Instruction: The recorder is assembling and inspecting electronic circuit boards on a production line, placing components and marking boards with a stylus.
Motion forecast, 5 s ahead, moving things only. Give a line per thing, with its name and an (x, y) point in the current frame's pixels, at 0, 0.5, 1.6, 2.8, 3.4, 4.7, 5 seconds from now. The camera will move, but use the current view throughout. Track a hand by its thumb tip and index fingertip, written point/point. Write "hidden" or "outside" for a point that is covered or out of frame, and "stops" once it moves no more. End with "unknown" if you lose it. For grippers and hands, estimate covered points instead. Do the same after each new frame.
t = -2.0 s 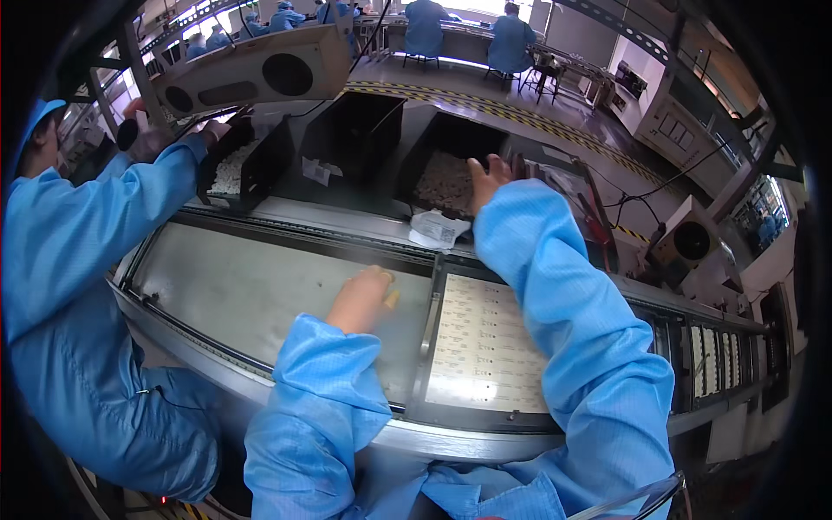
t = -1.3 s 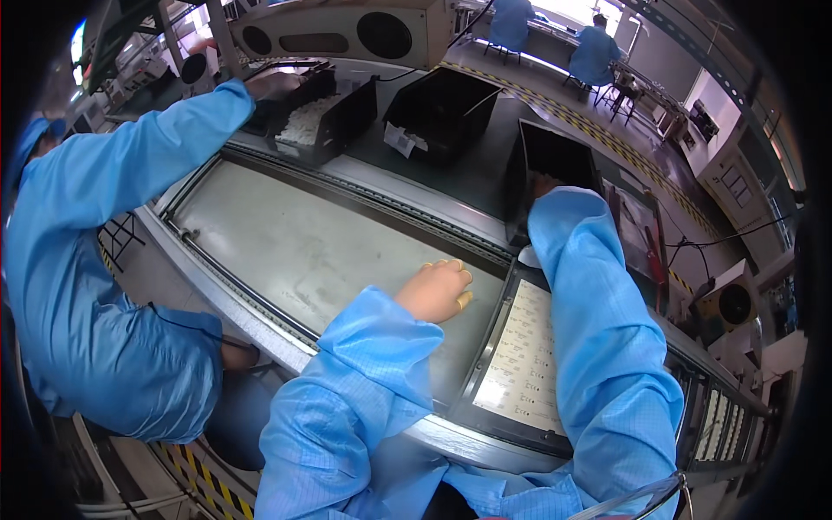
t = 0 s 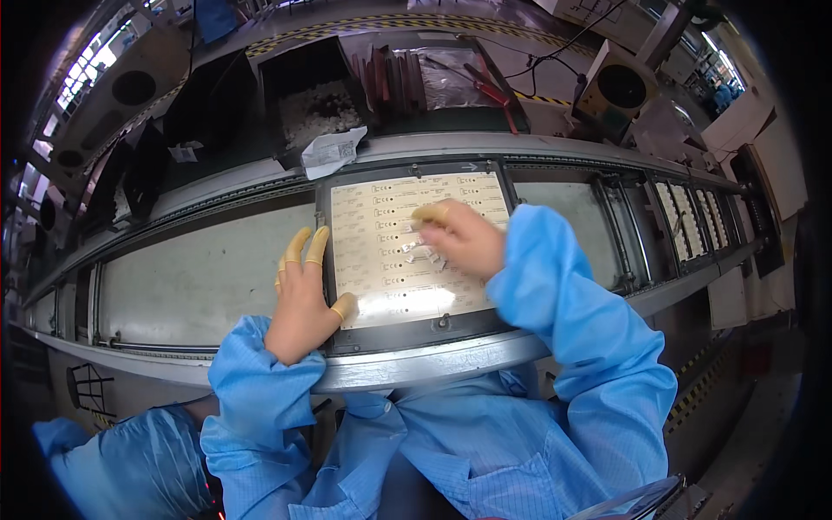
circuit board panel in black carrier tray: (416, 250) (406, 248) (448, 248) stops
handful of small white connectors: (424, 250) (477, 235) stops
left hand: (344, 297)/(320, 232) (306, 299)/(291, 250) (356, 193)/(357, 183) (354, 184)/(353, 182) (357, 205)/(362, 190) (423, 240)/(421, 231) (407, 210)/(406, 201)
right hand: (423, 237)/(415, 220) (432, 230)/(427, 218) (463, 183)/(456, 180) (416, 159)/(421, 155) (450, 189)/(456, 184) (496, 183)/(490, 180) (492, 174)/(486, 169)

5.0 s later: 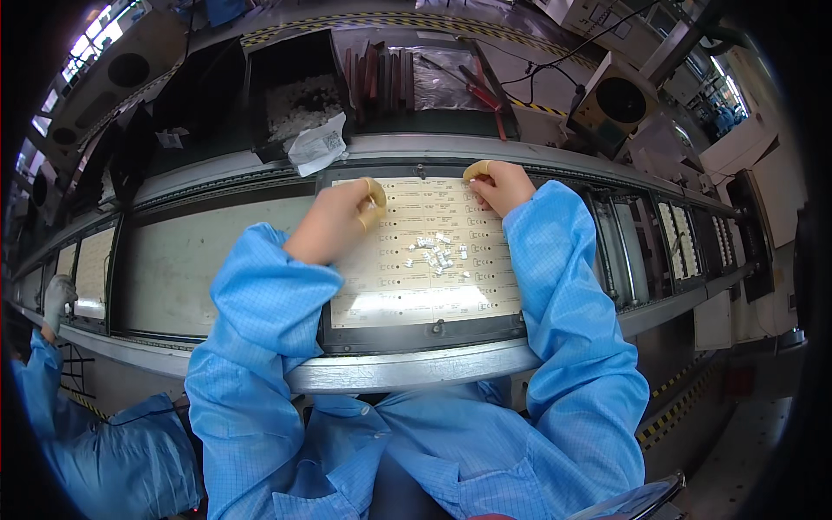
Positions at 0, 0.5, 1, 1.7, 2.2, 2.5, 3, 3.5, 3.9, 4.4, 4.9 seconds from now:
circuit board panel in black carrier tray: (426, 252) (426, 252) (426, 252) (426, 252) (427, 249) (381, 251) (416, 250) stops
left hand: (377, 217)/(377, 207) (376, 194)/(381, 184) (374, 194)/(378, 183) (379, 195)/(381, 182) (331, 204)/(336, 192) (314, 208)/(316, 198) (331, 205)/(333, 195) (337, 206)/(339, 201) (344, 216)/(354, 202) (377, 259)/(380, 241) (350, 212)/(351, 203)
right hand: (474, 184)/(468, 179) (475, 183)/(474, 178) (475, 187)/(473, 180) (485, 190)/(481, 178) (504, 188)/(526, 212) (473, 198)/(486, 195) (433, 258)/(421, 251) (455, 218)/(447, 209) (440, 197)/(439, 189) (449, 198)/(444, 192) (448, 199)/(445, 194)

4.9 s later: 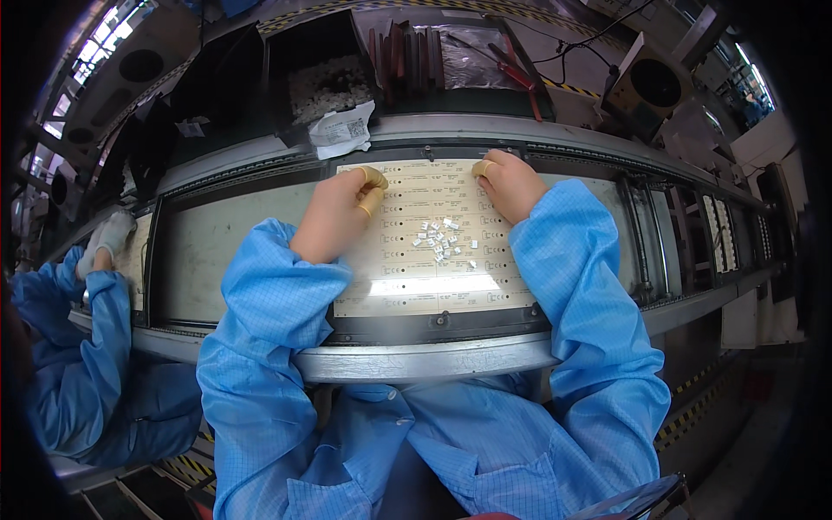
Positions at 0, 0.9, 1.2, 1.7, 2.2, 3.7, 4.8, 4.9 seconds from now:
left hand: (380, 194)/(380, 184) (384, 201)/(391, 191) (389, 200)/(394, 192) (420, 247)/(414, 225) (432, 245)/(433, 229) (412, 209)/(417, 199) (429, 211)/(429, 207) (427, 213)/(431, 205)
right hand: (481, 180)/(478, 175) (495, 210)/(495, 203) (501, 200)/(499, 190) (500, 194)/(497, 185) (500, 193)/(498, 186) (513, 243)/(516, 230) (549, 221)/(540, 210) (545, 212)/(538, 202)

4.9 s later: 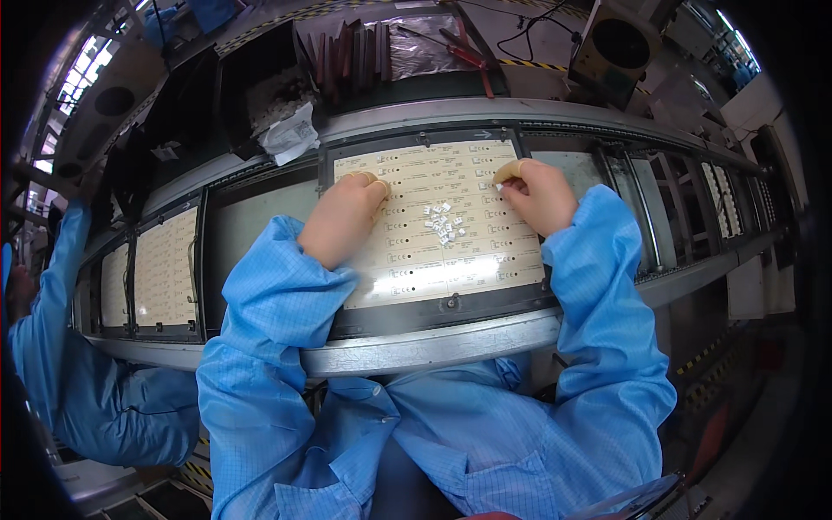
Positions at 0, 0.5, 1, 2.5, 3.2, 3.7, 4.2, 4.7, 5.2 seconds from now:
left hand: (378, 206)/(382, 197) (426, 214)/(435, 202) (395, 217)/(401, 205) (403, 216)/(407, 210) (444, 219)/(451, 207) (418, 226)/(419, 215) (419, 232)/(423, 225) (470, 224)/(471, 214) (428, 227)/(435, 218)
right hand: (505, 191)/(497, 181) (495, 202)/(490, 194) (463, 211)/(454, 201) (517, 213)/(511, 205) (492, 223)/(482, 209) (506, 213)/(503, 203) (538, 227)/(532, 215) (537, 223)/(531, 214) (520, 234)/(517, 221)

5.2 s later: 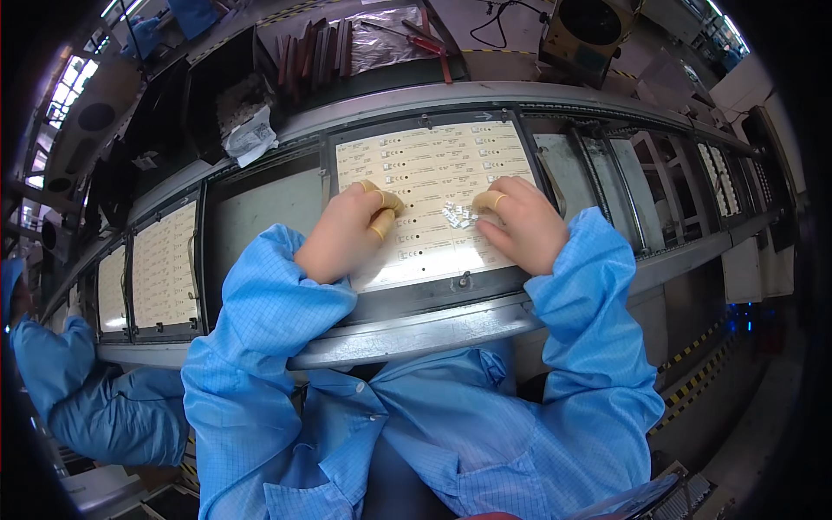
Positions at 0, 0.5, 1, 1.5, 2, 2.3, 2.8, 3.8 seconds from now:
left hand: (388, 217)/(397, 208) (393, 231)/(398, 223) (403, 227)/(404, 217) (397, 229)/(404, 219) (457, 195)/(470, 184) (459, 206)/(472, 202) (416, 210)/(417, 196) (412, 236)/(414, 231)
right hand: (485, 220)/(482, 207) (507, 221)/(507, 213) (517, 221)/(512, 209) (519, 220)/(517, 209) (518, 224)/(513, 214) (518, 220)/(515, 208) (476, 216)/(471, 203) (538, 218)/(534, 204)

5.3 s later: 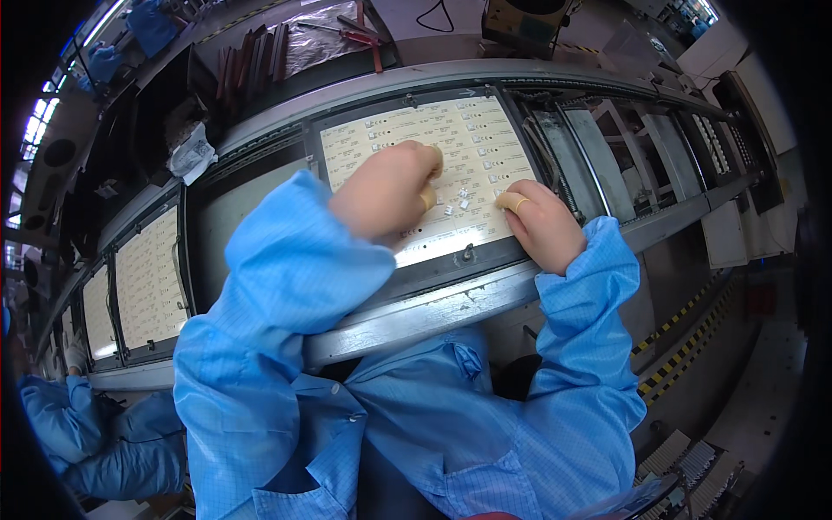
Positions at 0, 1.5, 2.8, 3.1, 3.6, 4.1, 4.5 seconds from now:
circuit board panel in black carrier tray: (432, 174) (432, 174) (432, 174) (432, 174) (491, 159) (456, 165) (403, 176)
left hand: (424, 189)/(433, 174) (412, 255)/(418, 227) (441, 248)/(438, 238) (443, 244)/(439, 236) (456, 244)/(458, 235) (395, 228)/(422, 245) (265, 280)/(273, 275)
right hand: (509, 214)/(502, 203) (533, 221)/(528, 212) (542, 216)/(542, 204) (542, 215)/(544, 201) (523, 198)/(524, 176) (489, 195)/(482, 180) (338, 292)/(309, 264)

